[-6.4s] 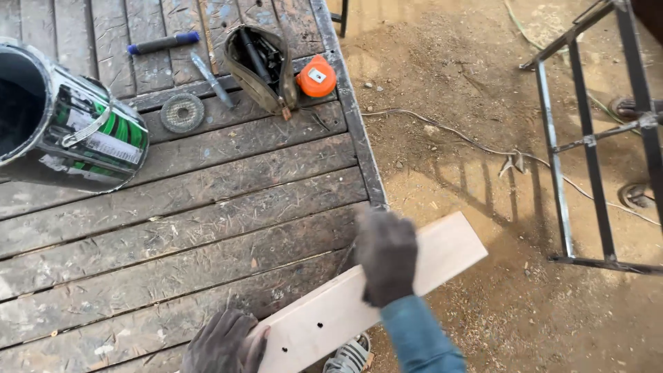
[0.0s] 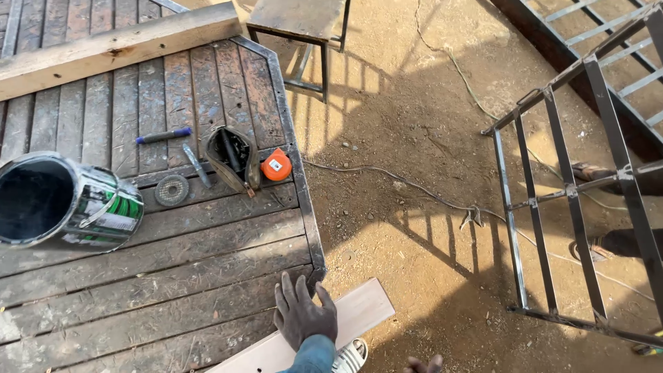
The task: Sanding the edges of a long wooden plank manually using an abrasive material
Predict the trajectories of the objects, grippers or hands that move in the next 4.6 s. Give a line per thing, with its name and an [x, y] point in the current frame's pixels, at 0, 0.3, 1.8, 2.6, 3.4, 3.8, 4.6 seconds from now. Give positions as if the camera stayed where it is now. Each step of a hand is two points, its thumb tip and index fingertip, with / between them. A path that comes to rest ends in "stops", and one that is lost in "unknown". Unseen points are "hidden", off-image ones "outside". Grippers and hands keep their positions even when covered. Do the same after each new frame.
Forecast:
long pale wooden plank: [271, 354] [275, 346] [273, 350] [277, 348] [283, 338] [355, 312] [357, 311]
dark sandpaper piece: hidden [432, 356] [377, 285] [382, 287] [382, 292] [381, 304] [382, 286]
left hand: [320, 287]/[303, 278] [317, 286]/[307, 277] [321, 289]/[314, 280] [332, 286]/[329, 287] [330, 289]/[327, 304] stops

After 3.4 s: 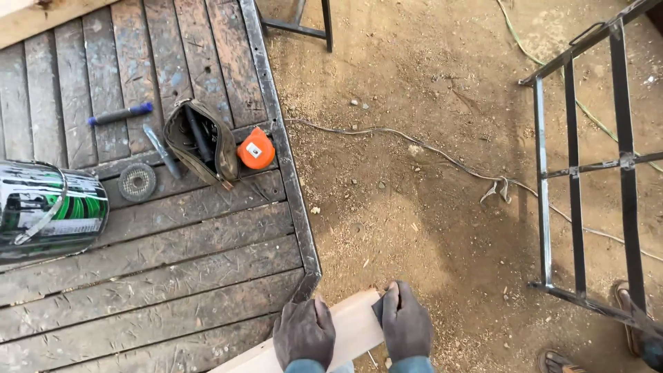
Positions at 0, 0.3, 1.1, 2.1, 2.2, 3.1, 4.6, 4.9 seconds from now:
long pale wooden plank: [261, 360] [345, 332] [349, 328] [355, 329] [355, 328] [347, 325] [284, 347] [286, 344]
dark sandpaper piece: [379, 309] [377, 321] [381, 298] [400, 314] [399, 312] [373, 282] [377, 298] [382, 306]
left hand: [317, 302]/[316, 315] [315, 303]/[316, 318] [318, 300]/[317, 315] [315, 298]/[318, 308] [315, 297]/[319, 308] [317, 299]/[315, 311] [367, 279]/[364, 291] [363, 277]/[360, 290]
right hand: [389, 287]/[384, 290] [388, 289]/[385, 302] [384, 279]/[372, 283] [405, 291]/[398, 299] [405, 289]/[397, 297] [385, 263]/[381, 282] [395, 275]/[385, 290] [399, 282]/[392, 300]

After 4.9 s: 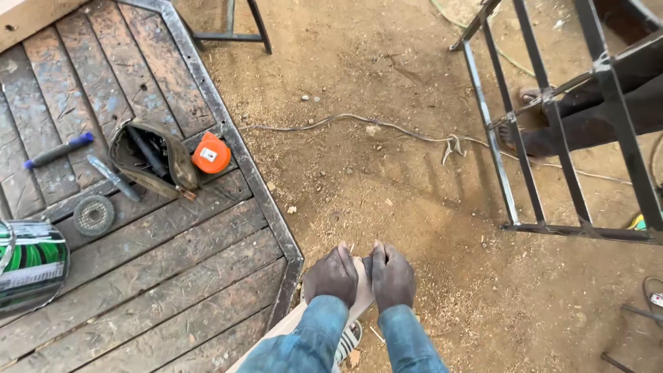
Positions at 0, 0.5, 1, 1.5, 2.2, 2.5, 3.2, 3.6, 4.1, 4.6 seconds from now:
long pale wooden plank: [285, 327] [284, 327] [290, 321] [288, 328] outside outside outside outside outside outside
right hand: [377, 243]/[376, 261] [375, 248]/[369, 261] [376, 246]/[370, 257] [374, 250]/[369, 261] [377, 246]/[373, 253] [378, 250]/[377, 261] [363, 240]/[371, 257] [361, 246]/[368, 260] [353, 240]/[352, 245] [359, 243]/[358, 254]

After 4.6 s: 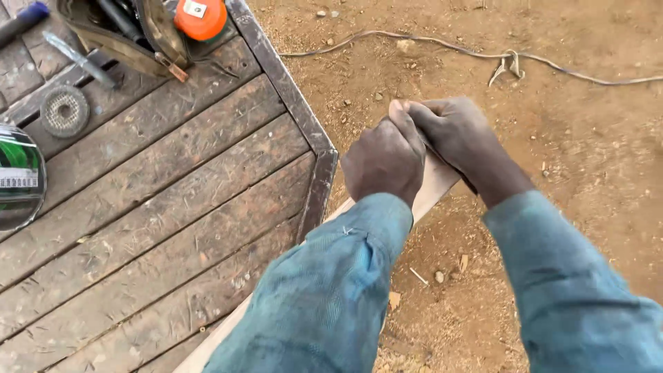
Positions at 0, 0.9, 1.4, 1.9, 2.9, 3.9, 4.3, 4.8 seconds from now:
long pale wooden plank: [236, 315] [429, 189] [435, 179] [429, 195] [375, 253] [373, 256] [382, 249] [386, 251]
dark sandpaper piece: [440, 155] [455, 173] [431, 136] [451, 168] [453, 168] [448, 153] [443, 155] [428, 153]
left hand: [404, 101]/[405, 142] [407, 99]/[405, 142] [416, 98]/[403, 139] [441, 106]/[418, 141] [441, 113]/[415, 140] [439, 112]/[414, 142] [444, 117]/[418, 145] [446, 117]/[419, 147]
right hand: [419, 111]/[418, 132] [436, 128]/[441, 158] [421, 113]/[430, 144] [451, 122]/[441, 149] [490, 128]/[473, 129] [455, 125]/[453, 112] [450, 128]/[449, 110] [435, 130]/[433, 111]

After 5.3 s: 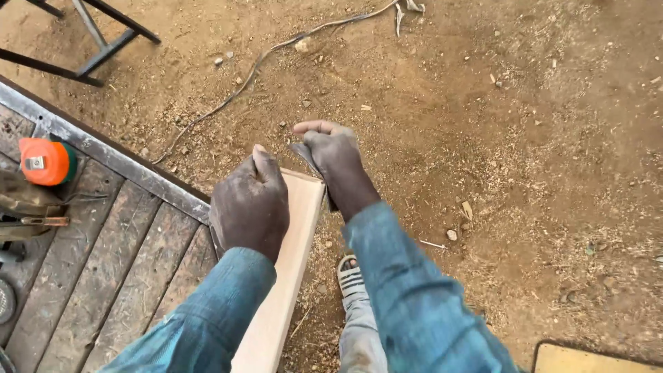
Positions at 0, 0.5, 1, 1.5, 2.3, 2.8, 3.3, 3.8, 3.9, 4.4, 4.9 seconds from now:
long pale wooden plank: [280, 295] [283, 286] [284, 264] [287, 262] [293, 235] [273, 195] [230, 165] [159, 236] [151, 264] [171, 366] outside
dark sandpaper piece: [309, 162] [302, 166] [294, 176] [298, 173] [310, 167] [325, 176] [276, 164] [292, 163] [281, 151] [305, 162] [308, 161]
left hand: [258, 148]/[269, 184] [251, 147]/[266, 183] [253, 150]/[271, 188] [251, 143]/[268, 187] [254, 141]/[273, 175] [223, 147]/[253, 161] [184, 145]/[190, 140] [205, 153]/[204, 145] [211, 160]/[200, 149] [218, 165]/[220, 163] [218, 175]/[221, 172]
right hand: [301, 142]/[290, 126] [294, 145]/[285, 132] [286, 156]/[275, 145] [287, 151]/[279, 137] [298, 140]/[293, 135] [301, 136]/[292, 134] [240, 133]/[230, 143] [225, 162]/[231, 180] [203, 151]/[225, 178] [229, 167]/[231, 181] [221, 166]/[221, 174]

